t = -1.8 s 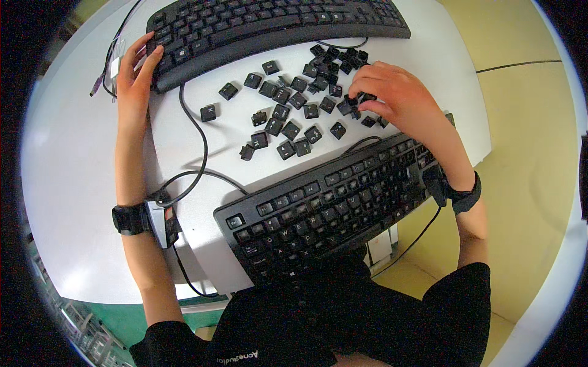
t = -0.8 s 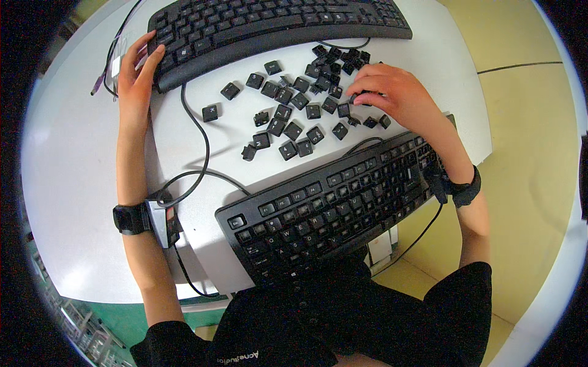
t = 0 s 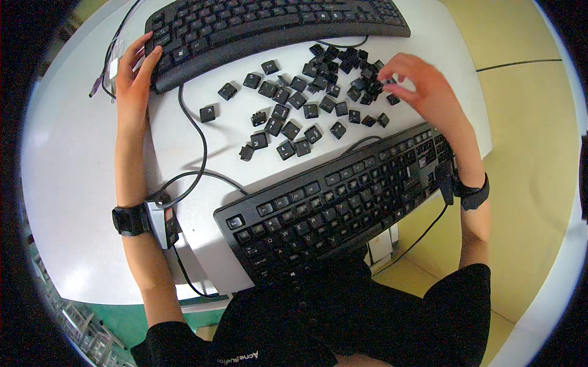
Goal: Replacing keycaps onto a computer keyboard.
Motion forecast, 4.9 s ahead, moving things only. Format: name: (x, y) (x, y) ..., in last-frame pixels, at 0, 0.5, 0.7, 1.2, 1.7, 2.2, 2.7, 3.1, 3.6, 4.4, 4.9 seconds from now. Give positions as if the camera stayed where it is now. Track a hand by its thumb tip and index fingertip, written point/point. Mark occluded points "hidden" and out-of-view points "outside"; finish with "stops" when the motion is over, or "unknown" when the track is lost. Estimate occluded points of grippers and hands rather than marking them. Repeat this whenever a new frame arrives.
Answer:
right hand: (387, 87)/(389, 76) (379, 103)/(378, 88) (379, 97)/(378, 86) (395, 76)/(391, 72) (370, 89)/(370, 75) (366, 80)/(364, 67) (381, 72)/(376, 64) (380, 82)/(375, 68) (376, 77)/(376, 69) (382, 69)/(380, 61) (374, 54)/(370, 44)

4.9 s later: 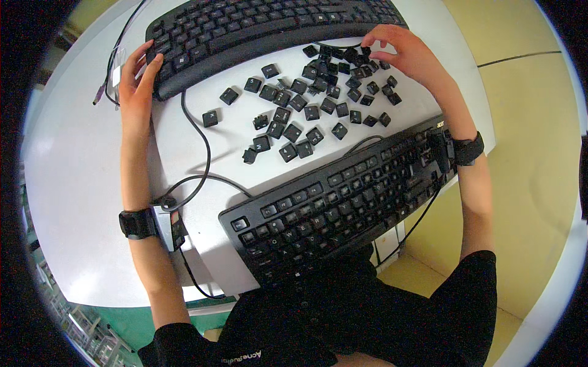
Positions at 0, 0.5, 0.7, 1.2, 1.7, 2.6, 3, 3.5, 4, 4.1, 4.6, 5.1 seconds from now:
black keycap: hidden hidden hidden hidden hidden (355, 62) (351, 64) (365, 45) stops
right hand: (373, 54)/(369, 44) (375, 51)/(369, 45) (376, 48)/(372, 43) (368, 66)/(365, 51) (370, 54)/(367, 47) (358, 69)/(354, 56) (356, 66)/(354, 58) (375, 43)/(374, 38) (376, 49)/(376, 38) (376, 56)/(374, 45) (373, 60)/(369, 48) (375, 59)/(368, 48)

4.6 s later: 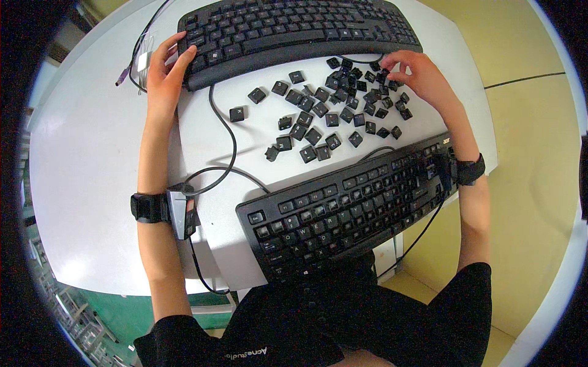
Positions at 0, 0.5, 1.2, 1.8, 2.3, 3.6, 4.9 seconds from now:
black keycap: (386, 72) (390, 71) (379, 93) (357, 188) (378, 119) (371, 142) (371, 142)
right hand: (389, 76)/(386, 65) (391, 76)/(386, 65) (381, 102)/(373, 87) (371, 194)/(358, 188) (382, 122)/(380, 115) (371, 85)/(363, 76) (356, 89)/(353, 83)

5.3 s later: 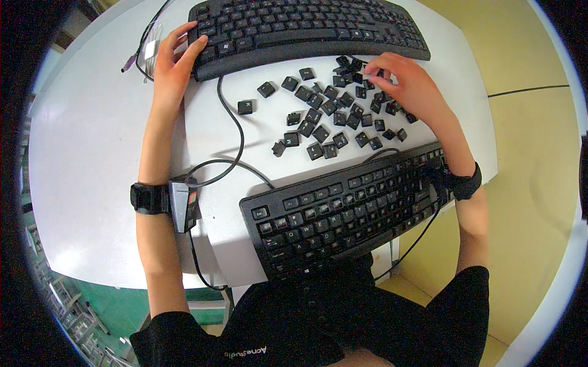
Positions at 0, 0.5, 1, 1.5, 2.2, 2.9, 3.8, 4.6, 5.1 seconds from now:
black keycap: (368, 83) (371, 83) (377, 106) (369, 167) (343, 233) (340, 233) (337, 230) (327, 236) (327, 236)
left hand: (202, 40)/(195, 24) (199, 38)/(196, 23) (203, 38)/(196, 23) (200, 39)/(194, 23) (198, 36)/(198, 23) (185, 40)/(186, 27) (191, 40)/(192, 23) (192, 41)/(188, 26) (199, 38)/(193, 22)
right hand: (373, 78)/(371, 71) (372, 85)/(373, 74) (388, 109)/(381, 98) (376, 172)/(368, 159) (347, 241)/(348, 231) (348, 236)/(355, 231) (353, 243)/(354, 239) (341, 212)/(337, 199) (345, 106)/(349, 103)

